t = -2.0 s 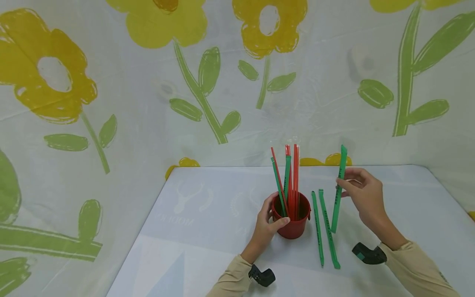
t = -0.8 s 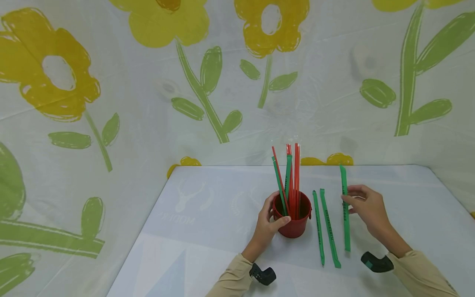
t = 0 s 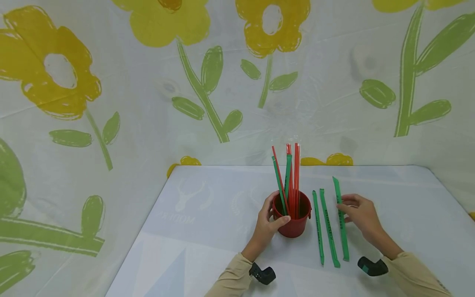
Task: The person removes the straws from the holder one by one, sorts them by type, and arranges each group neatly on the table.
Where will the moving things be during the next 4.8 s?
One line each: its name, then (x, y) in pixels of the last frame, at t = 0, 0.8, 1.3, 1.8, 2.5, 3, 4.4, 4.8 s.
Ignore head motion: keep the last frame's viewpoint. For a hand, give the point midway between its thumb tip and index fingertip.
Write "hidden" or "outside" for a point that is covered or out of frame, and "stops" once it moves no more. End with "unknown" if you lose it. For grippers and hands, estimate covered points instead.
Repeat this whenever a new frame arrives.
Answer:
right hand: (338, 201) (337, 210) (337, 212) (338, 213) (340, 213) (340, 210) (320, 187) (310, 182)

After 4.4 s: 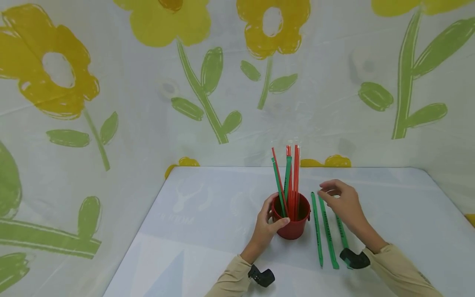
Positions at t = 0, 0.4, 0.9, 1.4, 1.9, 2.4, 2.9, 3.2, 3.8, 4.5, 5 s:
green wrapped straw: (286, 187) (286, 187) (286, 187) (286, 187) (286, 187) (290, 185) (292, 183) (293, 182) (302, 179) (315, 175) (328, 172)
right hand: (319, 189) (310, 184) (301, 181) (291, 175) (287, 174) (289, 174) (294, 170) (297, 168) (310, 163) (324, 158) (338, 154)

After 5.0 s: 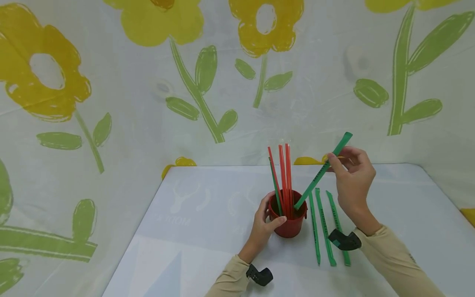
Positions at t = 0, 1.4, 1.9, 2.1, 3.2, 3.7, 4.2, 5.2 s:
green wrapped straw: (324, 171) (343, 176) (347, 183) (350, 186) (353, 201) (353, 209) (352, 215) (348, 222)
right hand: (333, 152) (351, 152) (354, 158) (355, 161) (352, 173) (349, 181) (348, 186) (341, 196)

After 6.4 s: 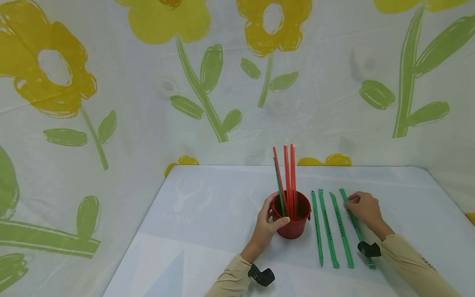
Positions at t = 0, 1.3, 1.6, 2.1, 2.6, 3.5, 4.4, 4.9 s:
right hand: (348, 204) (337, 192) (334, 190) (326, 186) (316, 184) (289, 188) (278, 190) (277, 186)

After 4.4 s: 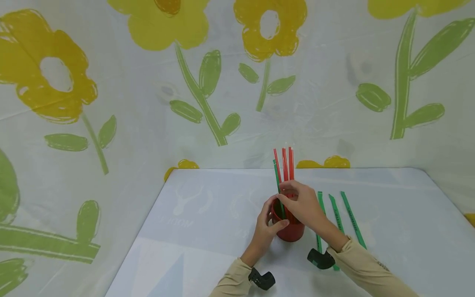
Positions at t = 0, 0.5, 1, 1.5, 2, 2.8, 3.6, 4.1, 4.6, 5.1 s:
green wrapped straw: (280, 192) (279, 192) (277, 193) (283, 189) (297, 178) (325, 172) (343, 182) (354, 191) (360, 203) (363, 210)
right hand: (277, 192) (276, 188) (275, 184) (282, 176) (300, 160) (330, 153) (347, 162) (357, 169) (361, 177) (360, 183)

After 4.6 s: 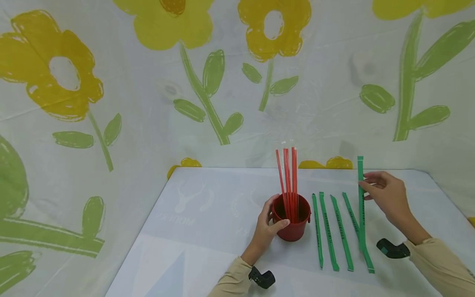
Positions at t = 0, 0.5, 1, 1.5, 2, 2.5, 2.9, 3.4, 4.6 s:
green wrapped straw: (361, 204) (364, 211) (367, 217) (367, 226) (367, 230) (367, 231) (367, 231) (367, 231) hidden
right hand: (363, 178) (362, 184) (363, 191) (361, 202) (360, 208) (362, 205) (359, 197) (347, 190) (306, 177)

